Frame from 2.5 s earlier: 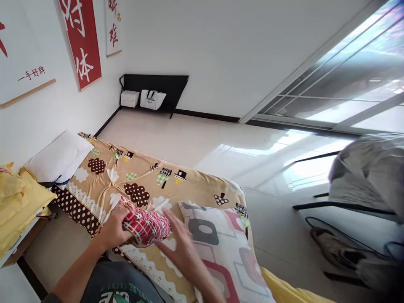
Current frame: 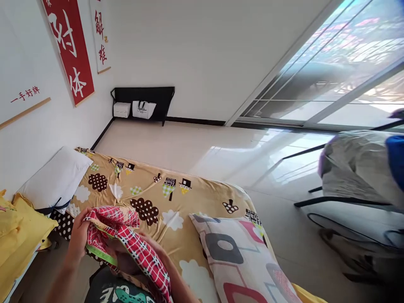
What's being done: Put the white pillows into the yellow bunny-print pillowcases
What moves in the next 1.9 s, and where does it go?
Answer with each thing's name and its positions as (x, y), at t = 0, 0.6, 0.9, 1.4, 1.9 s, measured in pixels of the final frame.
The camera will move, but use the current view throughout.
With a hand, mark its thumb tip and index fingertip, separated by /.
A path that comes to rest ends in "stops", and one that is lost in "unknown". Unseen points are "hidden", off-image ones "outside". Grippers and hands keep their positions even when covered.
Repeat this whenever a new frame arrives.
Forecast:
red plaid cloth: (126, 240) (157, 229) (165, 224) (152, 212) (141, 232)
left hand: (94, 216)/(92, 215) (161, 200)/(157, 188) (145, 171)/(136, 177) (115, 172)/(110, 177) (132, 189)/(127, 198)
right hand: (138, 230)/(136, 231) (167, 199)/(164, 199) (194, 220)/(199, 230) (244, 247)/(249, 243) (163, 216)/(163, 204)

